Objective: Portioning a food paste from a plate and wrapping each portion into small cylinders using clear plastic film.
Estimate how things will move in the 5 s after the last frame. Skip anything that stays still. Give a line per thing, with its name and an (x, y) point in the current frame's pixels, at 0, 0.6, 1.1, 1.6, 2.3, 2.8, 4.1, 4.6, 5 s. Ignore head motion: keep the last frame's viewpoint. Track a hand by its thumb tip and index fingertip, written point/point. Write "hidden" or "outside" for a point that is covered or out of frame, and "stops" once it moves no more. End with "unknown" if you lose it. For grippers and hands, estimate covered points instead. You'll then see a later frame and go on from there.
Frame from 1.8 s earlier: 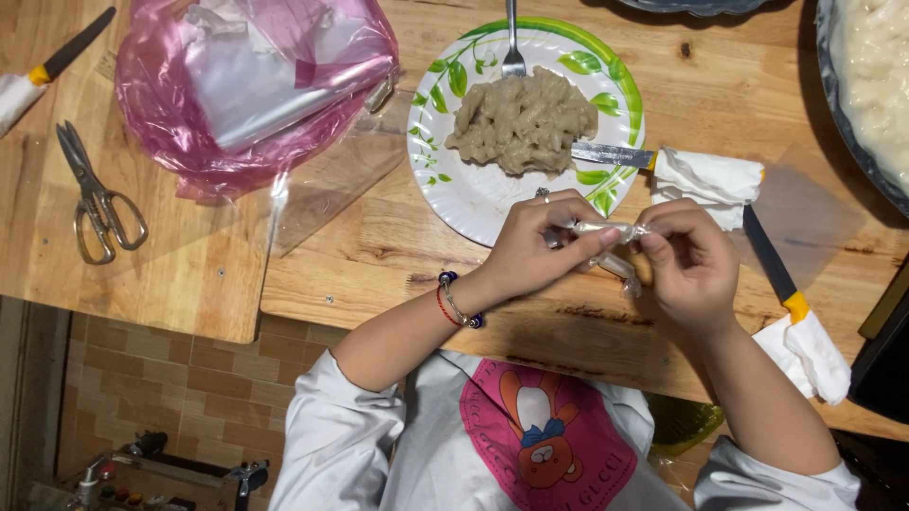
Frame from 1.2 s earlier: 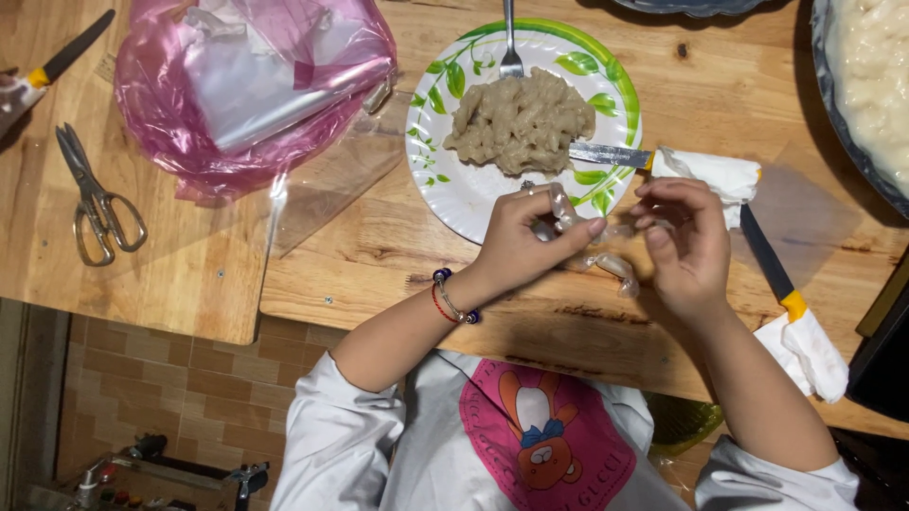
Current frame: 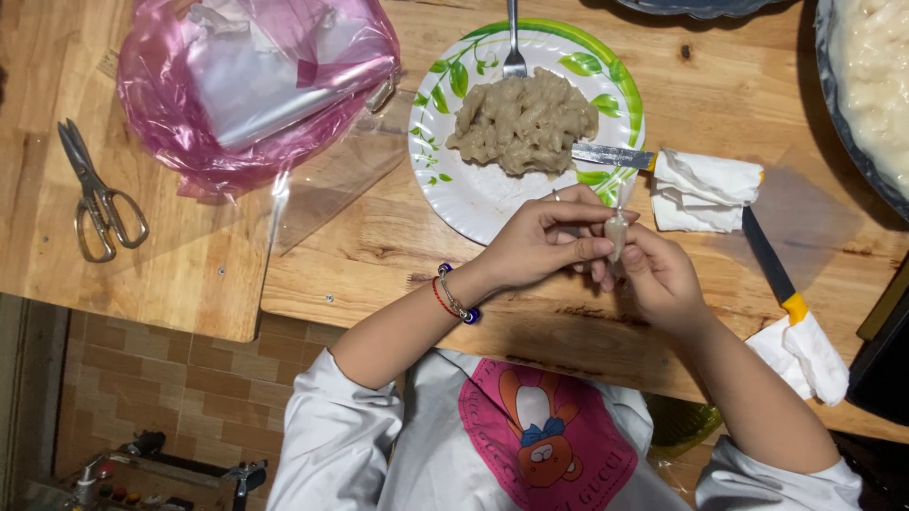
small beige paste cylinder: (615, 237) (606, 241) (604, 250) (599, 259) (597, 247) (594, 253) (596, 253) (585, 244) (598, 247)
clear plastic film wrapper: (616, 231) (605, 237) (604, 253) (600, 263) (594, 247) (592, 253) (595, 253) (581, 244) (601, 248)
left hand: (606, 250)/(626, 223) (605, 240)/(603, 225) (591, 221)/(597, 213) (590, 219)/(569, 234) (584, 216)/(550, 241) (589, 225)/(554, 250) (588, 219)/(563, 219) (580, 202)/(549, 207) (581, 204)/(550, 208)
right hand: (625, 248)/(596, 257) (625, 236)/(593, 246) (619, 251)/(594, 263) (616, 258)/(590, 278) (600, 259)/(616, 257) (603, 261)/(596, 247) (616, 255)/(599, 245) (601, 257)/(597, 249) (590, 261)/(601, 230)

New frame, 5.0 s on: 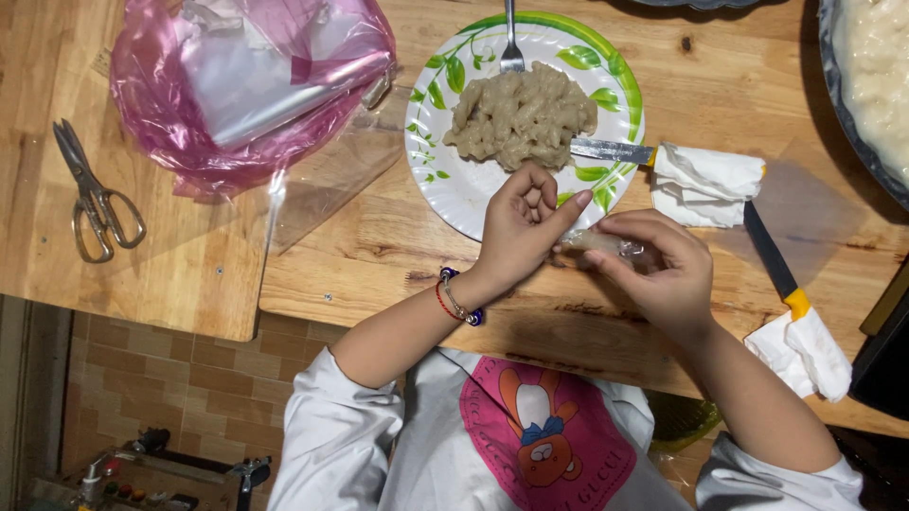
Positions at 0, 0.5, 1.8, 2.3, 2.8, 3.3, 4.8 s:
small beige paste cylinder: (599, 243) (594, 241) (615, 226) (601, 238) (615, 234) (619, 229) (610, 228)
clear plastic film wrapper: (602, 244) (590, 241) (608, 225) (598, 238) (609, 233) stops
left hand: (582, 199)/(551, 204) (585, 199)/(553, 206) (593, 210)/(592, 232) (599, 216)/(591, 223) (599, 213)/(578, 238) (614, 255)/(622, 223) (604, 242)/(602, 227)
right hand: (591, 257)/(602, 225) (598, 252)/(587, 236) (636, 232)/(638, 218) (604, 254)/(609, 218) (618, 244)/(635, 241) (618, 247)/(642, 235) (617, 235)/(629, 233)

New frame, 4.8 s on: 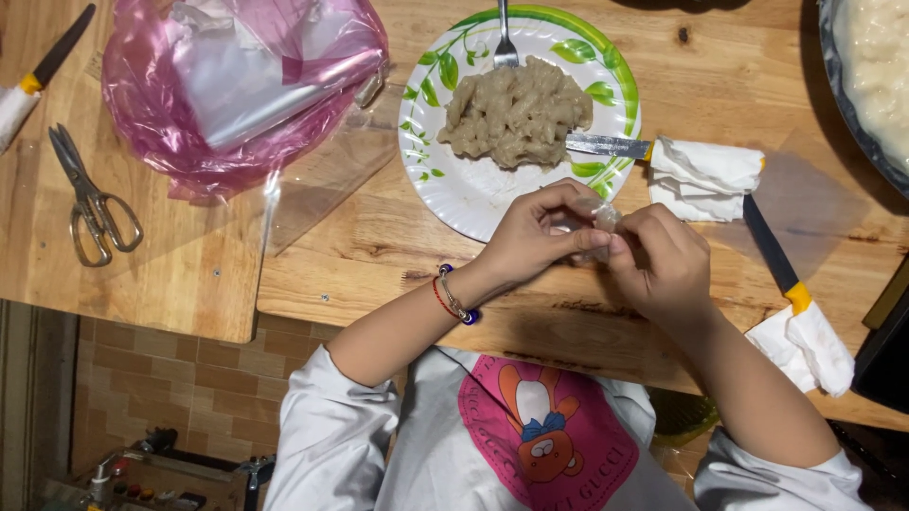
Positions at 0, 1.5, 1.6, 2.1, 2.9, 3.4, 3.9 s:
small beige paste cylinder: (605, 224) (616, 225) (617, 224) (617, 229) stops
clear plastic film wrapper: (604, 223) (612, 228) (613, 230) (614, 232) stops
left hand: (599, 238)/(597, 223) (601, 239)/(604, 229) (602, 233)/(610, 223) stops
right hand: (612, 232)/(623, 229) (621, 242)/(625, 246) (612, 239)/(629, 242) (629, 233)/(625, 235) (634, 235)/(604, 237) (638, 234)/(602, 231) (631, 235)/(611, 237)

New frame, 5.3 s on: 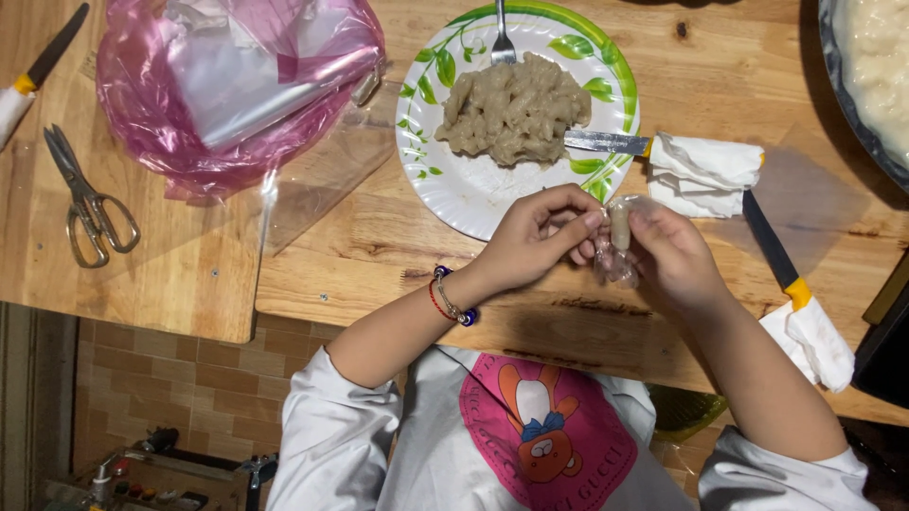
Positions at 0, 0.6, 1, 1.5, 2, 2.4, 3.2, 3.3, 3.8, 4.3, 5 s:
small beige paste cylinder: (619, 229) (637, 211) (621, 221) (623, 226) (630, 221) (627, 219) (626, 204) stops
clear plastic film wrapper: (616, 243) (611, 234) (604, 231) (614, 241) (621, 245) (604, 240) (602, 229) (618, 233) (681, 414) hidden hidden
film-wrapped paste cylinder: hidden hidden hidden hidden hidden hidden (607, 259) (607, 259) (607, 259) (607, 259) (628, 216)
left hand: (595, 222)/(604, 222) (594, 220)/(597, 222) (600, 230)/(593, 228) (592, 214)/(595, 230) (603, 233)/(596, 242) (595, 223)/(588, 233) (589, 220)/(592, 229) (602, 237)/(605, 235) (549, 189)/(568, 190) (517, 177)/(553, 209) (585, 226)/(587, 197)
right hand: (633, 215)/(618, 232) (623, 219)/(618, 197) (611, 244)/(607, 213) (633, 228)/(613, 225) (648, 208)/(611, 224) (617, 231)/(600, 240) (669, 190)/(662, 173) (625, 241)/(615, 222) (670, 406)/(662, 400) (633, 406)/(620, 375) (609, 217)/(641, 192)

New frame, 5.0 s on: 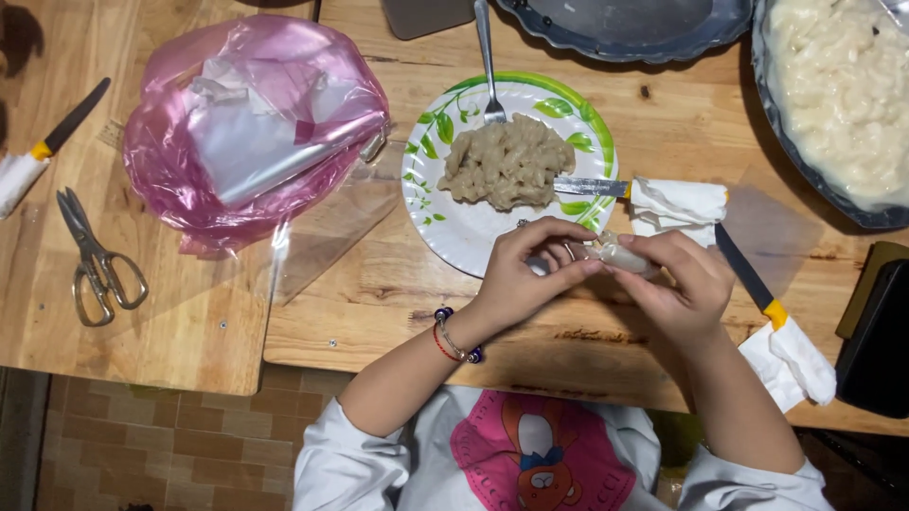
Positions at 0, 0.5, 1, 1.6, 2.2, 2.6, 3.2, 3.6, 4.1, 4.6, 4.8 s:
film-wrapped paste cylinder: (623, 257) (617, 248) (601, 247) (598, 253) (595, 262) (601, 295) (607, 303) (587, 262) (601, 276) (605, 288) (605, 291)
left hand: (590, 268)/(589, 242) (589, 257)/(584, 230) (588, 258)/(591, 231) (587, 264)/(592, 236) (590, 272)/(590, 248) (591, 303)/(591, 285) (600, 323)/(593, 287) (576, 250)/(582, 268) (586, 272)/(593, 284) (592, 286)/(601, 289) (592, 292)/(603, 290)
right hand: (610, 259)/(637, 237) (621, 264)/(633, 234) (616, 276)/(621, 235) (619, 262)/(634, 248) (618, 270)/(642, 251) (607, 307)/(635, 294) (630, 306)/(649, 298) (654, 265)/(639, 251) (611, 277)/(630, 268) (616, 282)/(638, 278) (619, 283)/(639, 281)

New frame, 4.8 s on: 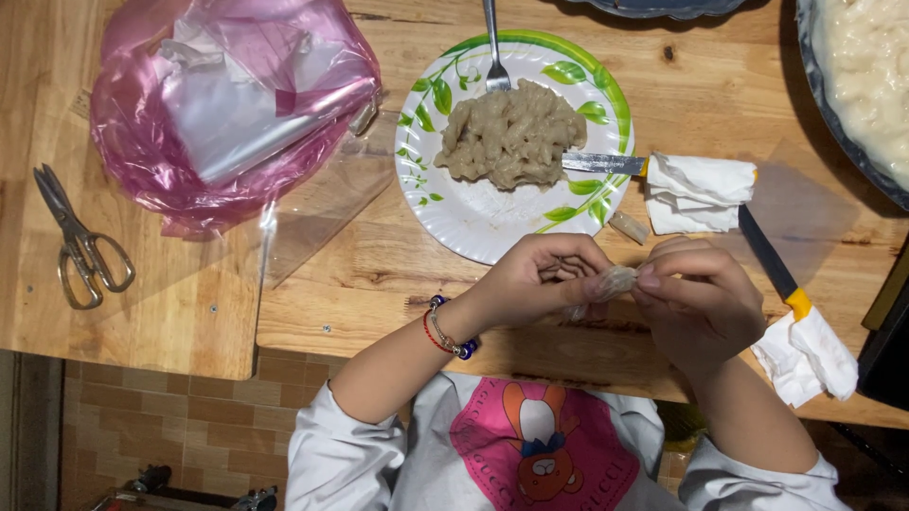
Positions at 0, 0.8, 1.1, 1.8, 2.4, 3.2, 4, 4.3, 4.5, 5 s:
film-wrapped paste cylinder: (612, 282) (616, 309) (612, 287) (610, 286) (609, 285) (631, 255) (639, 250) (636, 256) stops
left hand: (597, 288)/(609, 285) (599, 315)/(615, 297) (601, 298)/(614, 298) (603, 301)/(608, 300) (601, 294)/(615, 292) (588, 256)/(618, 267) (595, 282)/(609, 271) (597, 285)/(601, 271) (597, 282)/(600, 266) (596, 284)/(608, 267)
right hand: (627, 278)/(650, 279) (619, 321)/(640, 311) (616, 299)/(642, 277) (620, 300)/(640, 269) (646, 275)/(655, 257) (647, 259)/(611, 246) (659, 255)/(624, 238) (650, 270)/(627, 245) (645, 270)/(625, 245) (643, 277)/(629, 248)

